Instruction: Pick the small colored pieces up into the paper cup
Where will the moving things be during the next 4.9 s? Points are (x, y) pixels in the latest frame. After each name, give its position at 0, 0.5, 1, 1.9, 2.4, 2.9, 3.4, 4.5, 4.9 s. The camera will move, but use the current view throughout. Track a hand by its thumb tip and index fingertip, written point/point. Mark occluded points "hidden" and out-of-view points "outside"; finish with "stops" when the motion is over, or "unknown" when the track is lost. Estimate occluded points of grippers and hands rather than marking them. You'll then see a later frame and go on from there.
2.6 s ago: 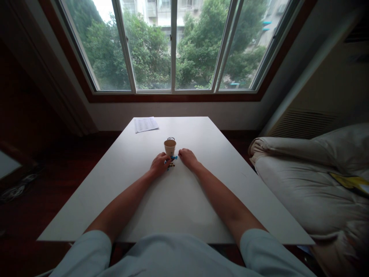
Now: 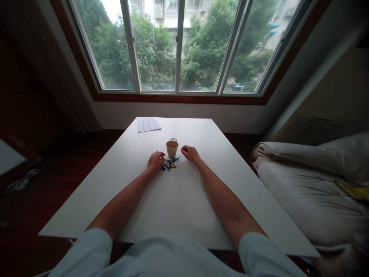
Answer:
left hand: (163, 157)/(165, 156) (162, 159)/(167, 159) (163, 160)/(166, 160) (163, 158)/(165, 159) (162, 156)/(165, 155) (162, 156)/(166, 155) (165, 152)/(171, 145) stops
right hand: (183, 151)/(182, 152) (181, 159)/(178, 159) (180, 159)/(178, 159) (181, 158)/(179, 157) (181, 155)/(179, 154) (183, 151)/(180, 149) (183, 151)/(179, 151) (176, 153)/(172, 146) (177, 152)/(173, 146)

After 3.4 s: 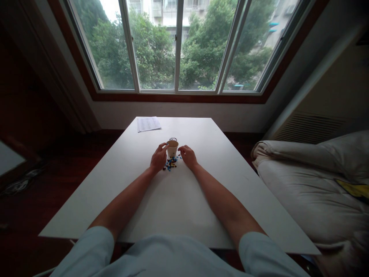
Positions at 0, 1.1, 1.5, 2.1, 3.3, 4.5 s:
left hand: (165, 152)/(170, 144) (168, 156)/(171, 146) (168, 157)/(170, 145) (167, 157)/(167, 144) (172, 167)/(169, 161) (172, 167)/(171, 158)
right hand: (183, 150)/(178, 151) (175, 152)/(172, 146) (177, 151)/(173, 145) (180, 150)/(177, 142) (181, 155)/(177, 157) (176, 158)/(172, 158)

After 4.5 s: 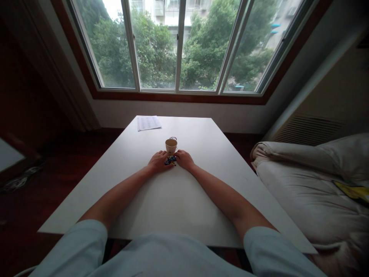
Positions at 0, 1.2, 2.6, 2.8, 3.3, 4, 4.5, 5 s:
left hand: (173, 166)/(172, 157) (169, 167)/(171, 156) (165, 162)/(166, 158) (165, 159)/(167, 156) (169, 164)/(171, 157) (167, 160)/(169, 156) stops
right hand: (177, 157)/(173, 157) (175, 166)/(172, 158) (178, 163)/(175, 157) (177, 163)/(175, 157) (177, 163)/(174, 157) (182, 157)/(178, 156) stops

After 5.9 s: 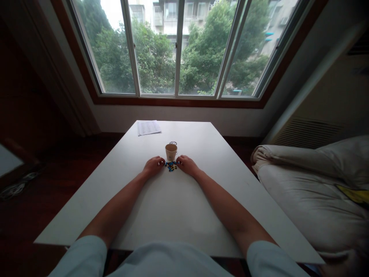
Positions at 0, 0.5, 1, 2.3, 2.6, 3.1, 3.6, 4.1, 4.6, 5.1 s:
left hand: (163, 163)/(165, 163) (164, 163)/(166, 163) (164, 163)/(166, 163) (163, 165)/(163, 165) (163, 164)/(163, 164) (163, 159)/(164, 159) (162, 152)/(162, 151) (169, 156)/(173, 149) (170, 160)/(174, 149) (161, 158)/(165, 154)
right hand: (179, 164)/(177, 164) (179, 164)/(178, 163) (180, 163)/(179, 163) (179, 155)/(175, 147) (175, 156)/(174, 146) (173, 159)/(172, 149) (177, 157)/(176, 148) (180, 156)/(177, 151) (179, 156)/(177, 157) (179, 168)/(179, 164)

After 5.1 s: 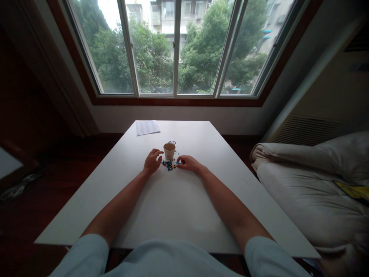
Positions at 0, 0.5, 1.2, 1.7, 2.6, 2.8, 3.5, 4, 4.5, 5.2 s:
left hand: (161, 157)/(164, 153) (162, 161)/(164, 159) (164, 162)/(165, 162) stops
right hand: (178, 166)/(178, 163) (181, 163)/(179, 164) (182, 156)/(178, 156) (175, 156)/(172, 146) (179, 160)/(180, 162) (180, 165)/(182, 163) (180, 167)/(178, 165) (177, 166)/(176, 166) (177, 165)/(178, 161) (179, 163)/(180, 162)

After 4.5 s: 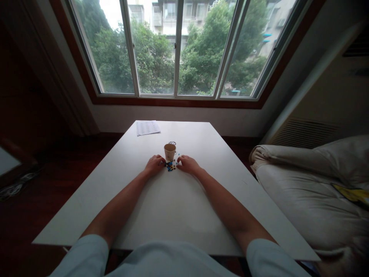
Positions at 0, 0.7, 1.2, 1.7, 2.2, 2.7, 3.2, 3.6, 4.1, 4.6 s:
right hand: (178, 166)/(178, 163) (180, 165)/(181, 164) (181, 164)/(179, 165) (180, 160)/(178, 161) (174, 158)/(172, 160) (175, 156)/(171, 156) (175, 157)/(171, 157) (175, 151)/(172, 150) (175, 151)/(173, 150) (178, 156)/(178, 157)

